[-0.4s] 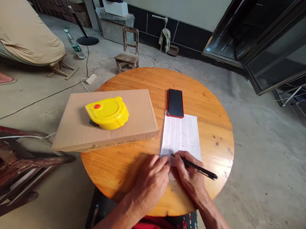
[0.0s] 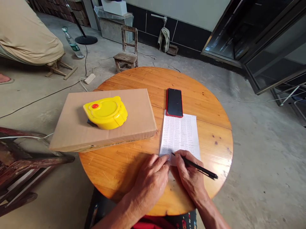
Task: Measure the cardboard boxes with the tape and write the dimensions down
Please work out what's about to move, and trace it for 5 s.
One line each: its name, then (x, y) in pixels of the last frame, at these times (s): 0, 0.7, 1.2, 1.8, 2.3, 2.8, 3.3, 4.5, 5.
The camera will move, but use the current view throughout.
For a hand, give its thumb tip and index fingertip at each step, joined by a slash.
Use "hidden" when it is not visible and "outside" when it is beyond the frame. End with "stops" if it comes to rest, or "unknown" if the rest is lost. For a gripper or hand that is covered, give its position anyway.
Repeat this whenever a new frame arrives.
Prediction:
black pen: (195, 166) (197, 166) (197, 165) (195, 165) (196, 165) (206, 167) (216, 177) (194, 137) (194, 137)
left hand: (165, 168)/(173, 165) (164, 168)/(172, 164) (166, 169)/(172, 163) (166, 168)/(173, 163) (165, 168)/(173, 163) (166, 168)/(172, 164) (166, 170)/(172, 169) (166, 171)/(176, 172) (167, 177)/(175, 170)
right hand: (177, 154)/(174, 158) (178, 155)/(175, 159) (178, 154)/(175, 157) (178, 154)/(174, 157) (178, 154)/(175, 158) (188, 152)/(185, 151) (204, 162)/(199, 154) (205, 165)/(198, 155) (202, 165)/(197, 154)

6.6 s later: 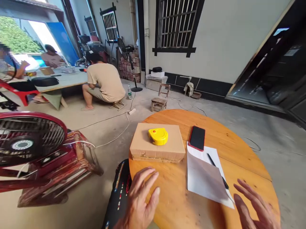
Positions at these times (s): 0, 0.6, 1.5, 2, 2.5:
yellow tape measure: (158, 136) (158, 136) (152, 140) (192, 145) (246, 183)
brown cardboard box: (157, 142) (157, 142) hidden hidden (172, 151)
left hand: (152, 189)/(157, 176) (136, 173)/(137, 161) unknown
right hand: (231, 192)/(229, 182) (200, 196)/(192, 186) (141, 150)/(155, 132) (199, 143)/(193, 140) (261, 190)/(241, 164)

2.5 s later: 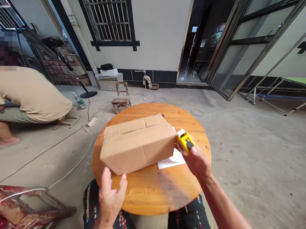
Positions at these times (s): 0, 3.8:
brown cardboard box: (138, 144) (143, 154)
left hand: (122, 172)/(106, 159) (113, 167)/(100, 153)

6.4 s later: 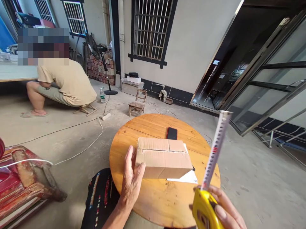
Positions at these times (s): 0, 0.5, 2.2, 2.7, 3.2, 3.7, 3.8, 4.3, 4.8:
black pen: (188, 159) (188, 159) (188, 159) (188, 159) (188, 159) (188, 159) (188, 159) (187, 155) (195, 154)
yellow tape measure: hidden (185, 184) hidden outside (160, 223) (149, 143) (141, 143) (133, 134) (133, 134)
brown cardboard box: (163, 158) (141, 158) (143, 151) (130, 141) stops
left hand: (141, 163)/(132, 148) (126, 164)/(108, 149) (126, 165)/(125, 153) unknown

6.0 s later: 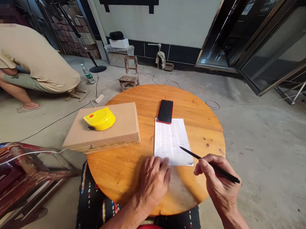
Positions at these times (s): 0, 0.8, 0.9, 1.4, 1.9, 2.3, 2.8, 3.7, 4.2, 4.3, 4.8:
black pen: (210, 165) (191, 161) (190, 161) (189, 162) (188, 162) (187, 163) (190, 162) (189, 162) (192, 162) (192, 162) (190, 162)
right hand: (202, 160)/(201, 161) (175, 154)/(173, 157) (174, 154)/(171, 156) (173, 155)/(170, 157) (172, 155)/(170, 157) (172, 155)/(169, 157) (174, 155)/(170, 158) stops

